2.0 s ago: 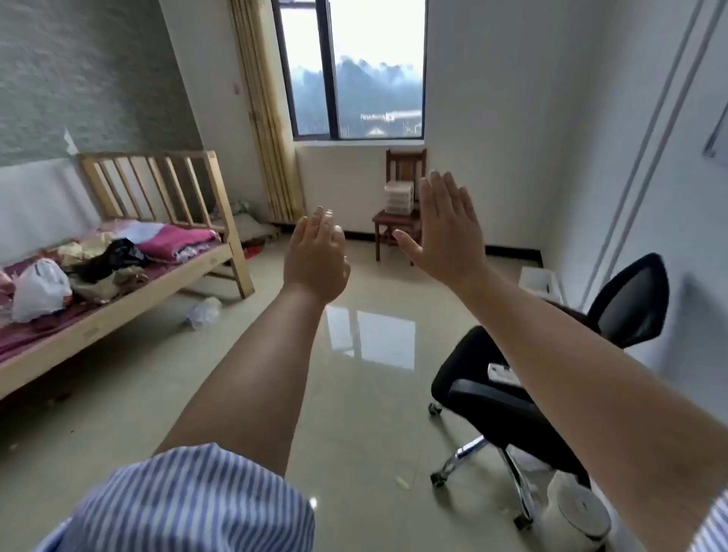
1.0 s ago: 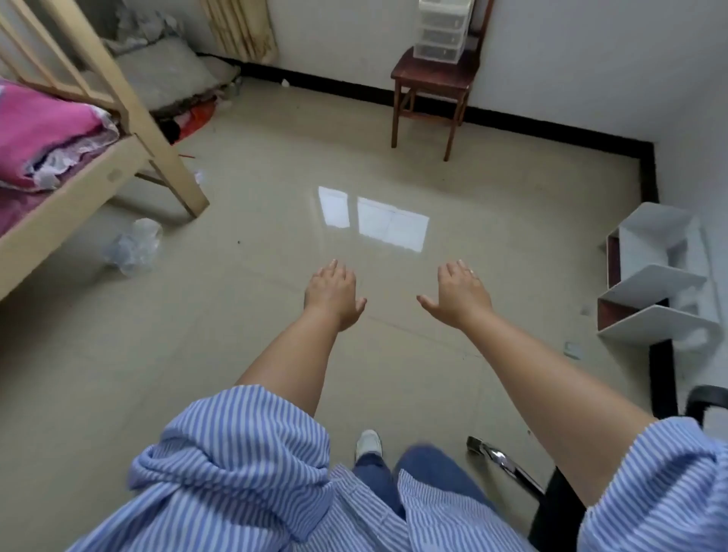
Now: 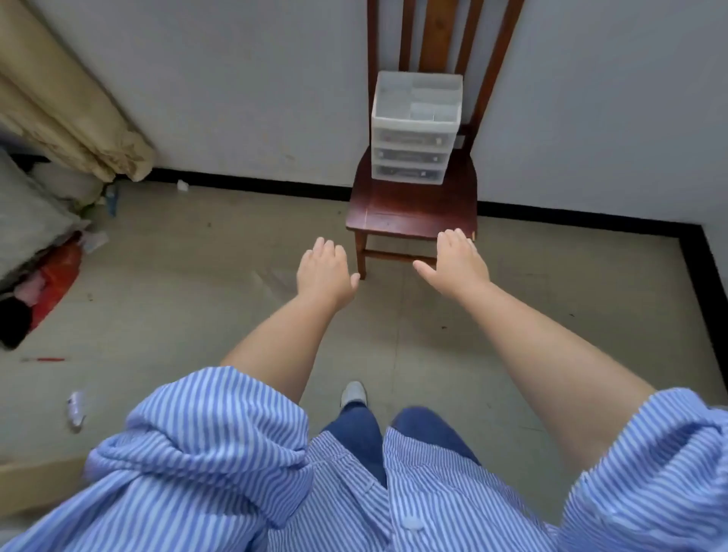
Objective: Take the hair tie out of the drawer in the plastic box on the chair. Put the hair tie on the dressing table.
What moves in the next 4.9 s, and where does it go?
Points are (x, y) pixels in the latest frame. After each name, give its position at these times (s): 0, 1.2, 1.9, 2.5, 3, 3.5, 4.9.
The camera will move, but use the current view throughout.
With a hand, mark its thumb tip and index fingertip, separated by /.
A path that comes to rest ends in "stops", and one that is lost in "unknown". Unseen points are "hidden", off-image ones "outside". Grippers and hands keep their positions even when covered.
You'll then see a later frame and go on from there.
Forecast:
clear plastic drawer: (407, 173) (415, 173) (414, 155) (414, 155) (414, 155) (414, 155) hidden
grey scrunchie: hidden (392, 147) (391, 173) (373, 174) (380, 154) (485, 178) hidden
yellow hair tie: hidden (434, 160) (416, 175) (399, 188) (434, 192) (486, 198) hidden
left hand: (354, 272)/(333, 253) (379, 153)/(380, 128) (384, 177)/(392, 175) (369, 169)/(365, 174) (376, 147)/(373, 153) (483, 165)/(483, 171) unknown
right hand: (416, 262)/(441, 245) (408, 186)/(406, 183) (429, 173)/(429, 169) (401, 190)/(401, 184) (399, 169)/(398, 176) (492, 195)/(490, 198) unknown

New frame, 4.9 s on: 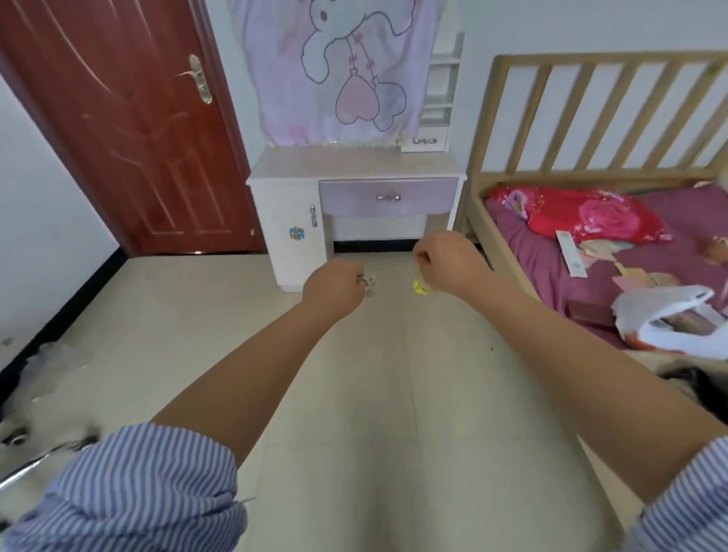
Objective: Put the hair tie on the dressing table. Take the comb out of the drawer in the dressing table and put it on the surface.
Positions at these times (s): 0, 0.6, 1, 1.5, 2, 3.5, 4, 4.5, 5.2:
grey scrunchie: (367, 283) (344, 164) (308, 154) (295, 157) (289, 164) stops
yellow hair tie: (422, 286) (381, 159) (338, 139) (308, 154) (305, 165) stops
lilac-fronted wooden drawer: (388, 197) (388, 197) (388, 197) (388, 197) (388, 197) (394, 204) (390, 212) stops
thin teal tail comb: hidden hidden hidden hidden hidden (377, 198) (377, 208) (346, 185) (336, 164)
wide-tooth teal comb: hidden hidden hidden hidden hidden hidden (363, 204) (361, 205) (362, 165)
left hand: (355, 276)/(354, 283) (335, 158)/(334, 165) (301, 149)/(301, 153) (291, 154)/(291, 158) (288, 168)/(286, 165) (368, 218)/(366, 214) (372, 215)/(366, 213) (328, 193)/(323, 199) (325, 175)/(324, 172)
right hand: (428, 254)/(418, 260) (381, 149)/(384, 142) (342, 132)/(339, 128) (312, 150)/(309, 149) (319, 173)/(315, 170) (392, 211)/(392, 216) (392, 214)/(390, 214) (369, 203)/(367, 200) (349, 174)/(347, 172)

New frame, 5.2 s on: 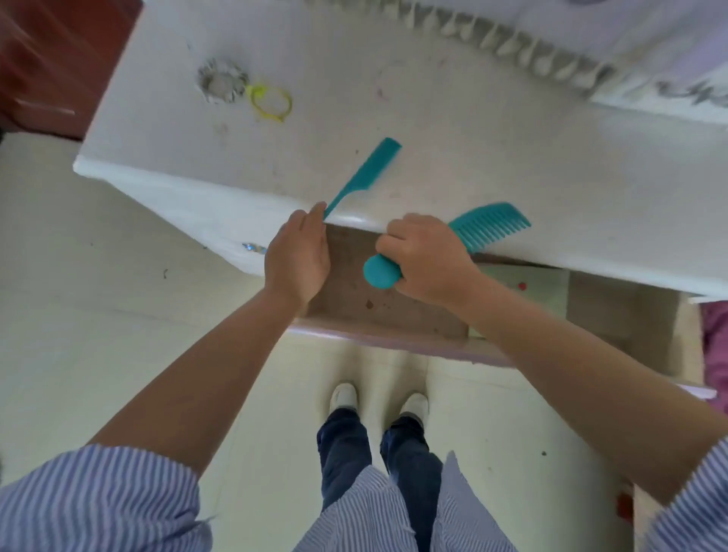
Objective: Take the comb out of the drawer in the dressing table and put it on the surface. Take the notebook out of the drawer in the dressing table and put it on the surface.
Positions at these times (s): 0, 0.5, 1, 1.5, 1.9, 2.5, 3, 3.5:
lilac-fronted wooden drawer: (489, 319) (489, 319) (489, 319) (489, 319) (489, 319) (489, 319) (488, 314) (499, 298)
thin teal tail comb: (362, 179) (347, 119) (347, 129) stops
wide-tooth teal comb: (453, 240) (417, 142) (404, 142) stops
light green notebook: (526, 296) (526, 296) (526, 296) (515, 305) (505, 310) (545, 177) (539, 156) (539, 156)
left hand: (317, 222)/(316, 197) (337, 183)/(341, 148) (388, 217)/(388, 216) (471, 316)/(460, 323) (465, 323)/(454, 316) (460, 177)/(449, 155) (433, 383)/(434, 308) (470, 316)/(451, 245)
right hand: (394, 268)/(390, 261) (406, 185)/(395, 168) (447, 206)/(429, 174) (528, 317)/(551, 313) (536, 321)/(533, 321) (580, 197)/(583, 199) (531, 388)/(516, 318) (560, 361)/(577, 278)

